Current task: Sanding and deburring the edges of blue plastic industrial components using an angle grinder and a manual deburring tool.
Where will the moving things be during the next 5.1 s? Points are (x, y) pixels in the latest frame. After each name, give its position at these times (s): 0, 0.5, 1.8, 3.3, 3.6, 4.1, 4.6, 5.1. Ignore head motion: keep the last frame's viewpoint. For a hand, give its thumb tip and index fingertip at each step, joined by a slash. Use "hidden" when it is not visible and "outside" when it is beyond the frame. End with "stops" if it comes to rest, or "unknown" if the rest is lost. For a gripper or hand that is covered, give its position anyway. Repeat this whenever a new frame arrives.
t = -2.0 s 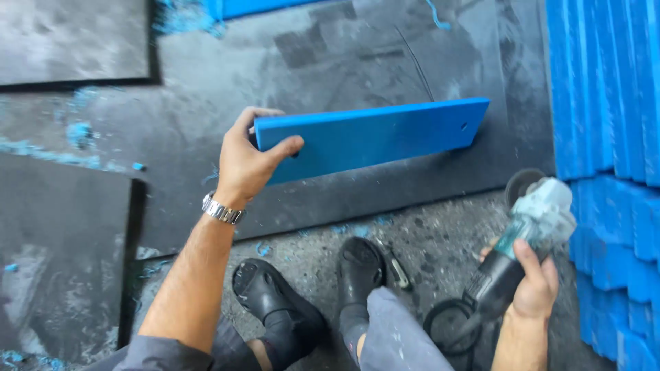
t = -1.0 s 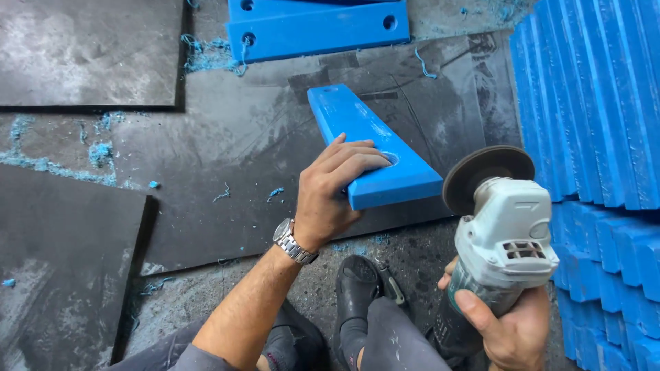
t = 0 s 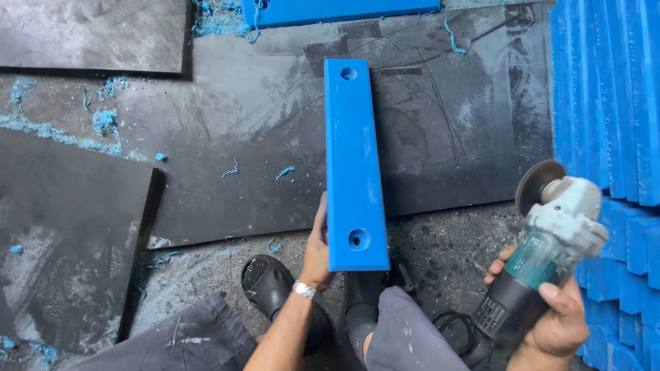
blue plastic plank with two holes: (354, 160) (326, 150) (314, 134) (297, 197) (298, 196) (299, 194) (297, 198) (298, 192)
angle grinder: (538, 258) (474, 222) (471, 233) (443, 242) stops
manual deburring tool: (404, 274) (404, 274) (404, 274) (387, 174) (399, 177) (404, 179) (410, 181) (390, 169)
left hand: (352, 238)/(337, 207) (318, 224)/(314, 209) (323, 211)/(282, 180) (322, 217)/(304, 168) stops
right hand: (542, 287)/(525, 251) (470, 248)/(474, 219) (451, 256)/(467, 236) (387, 175)/(392, 169) (390, 179)/(403, 180) (369, 183)/(373, 183) (403, 179)/(411, 174) (386, 170)/(396, 167)

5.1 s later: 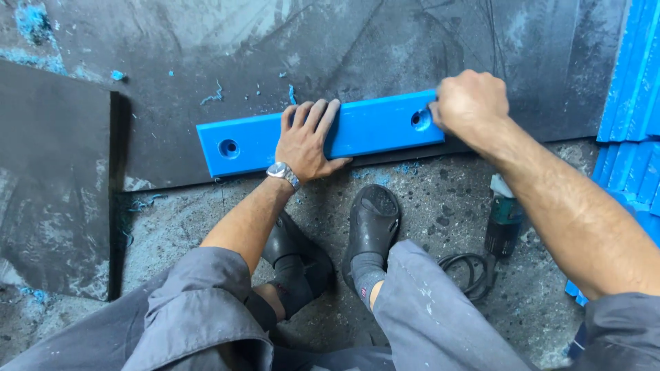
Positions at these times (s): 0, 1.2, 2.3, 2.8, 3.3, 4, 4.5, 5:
blue plastic plank with two holes: (323, 133) (408, 133) (402, 133) (405, 130) (432, 125) (412, 123) (398, 37) outside
manual deburring tool: (434, 109) (358, 147) hidden (368, 131) (385, 204) (428, 173) (459, 86) (475, 186)
left hand: (347, 163)/(335, 101) (315, 180)/(296, 118) (321, 173)/(298, 117) (322, 176)/(300, 117) (347, 170)/(353, 111) (331, 167)/(335, 148) (261, 108)/(280, 11) (355, 142)/(350, 122)
right hand: (434, 112)/(446, 108) (352, 154)/(353, 142) (322, 162)/(327, 155) (364, 139)/(371, 132) (389, 195)/(381, 194) (456, 148)/(426, 143) (473, 46)/(463, 57) (467, 181)/(451, 174)

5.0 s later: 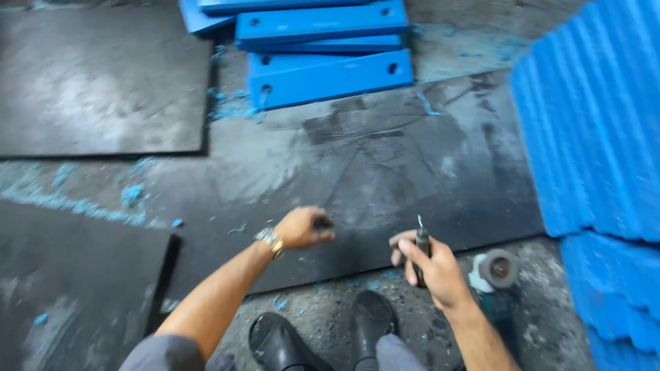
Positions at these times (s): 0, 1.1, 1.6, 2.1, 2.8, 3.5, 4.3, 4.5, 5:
blue plastic plank with two holes: hidden outside (358, 234) (322, 236) (327, 226) (315, 233) (307, 232) stops
manual deburring tool: (422, 253) (645, 260) (424, 313) (420, 248) (409, 248) (416, 237) (392, 235) (394, 234) (397, 230)
left hand: (330, 235)/(327, 223) (484, 238)/(482, 235) (318, 125)/(323, 132) (285, 221)/(289, 226) (315, 266)/(323, 224) (320, 273)/(313, 224) (329, 269)/(320, 222) stops
right hand: (405, 243)/(396, 243) (594, 260)/(644, 262) (409, 336)/(428, 301) (428, 263)/(425, 239) (419, 249)/(418, 239) (418, 242)/(422, 233) (397, 231)/(400, 228) (401, 232)/(403, 226) (399, 233)/(412, 228)

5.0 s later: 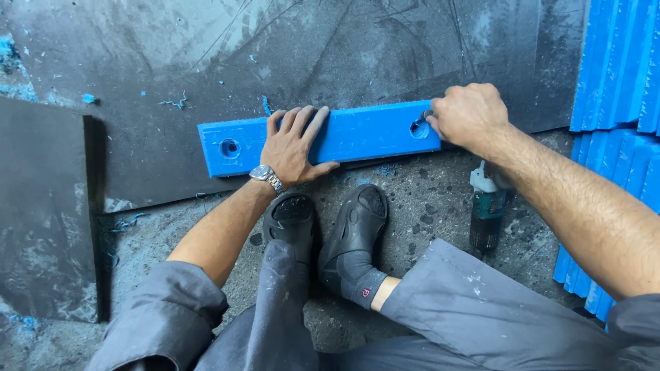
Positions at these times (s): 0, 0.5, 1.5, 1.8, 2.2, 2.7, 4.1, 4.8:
blue plastic plank with two holes: (322, 138) (321, 137) (307, 145) (307, 145) (307, 145) (307, 152) (274, 67) (270, 121)
manual deburring tool: (425, 117) (426, 115) (429, 109) (371, 128) (384, 141) (395, 153) (429, 111) hidden
left hand: (336, 168)/(325, 106) (338, 165)/(324, 105) (247, 312)/(243, 305) (249, 345)/(245, 338) (254, 336)/(251, 333) (256, 183)/(237, 132) (306, 115)/(313, 43) (327, 154)/(314, 89)
right hand: (428, 123)/(444, 116) (425, 144)/(441, 152) (433, 116)/(441, 111) (369, 134)/(376, 121) (377, 155)/(388, 137) (388, 164)/(405, 155) (423, 117)/(429, 104) (386, 128)/(390, 125)

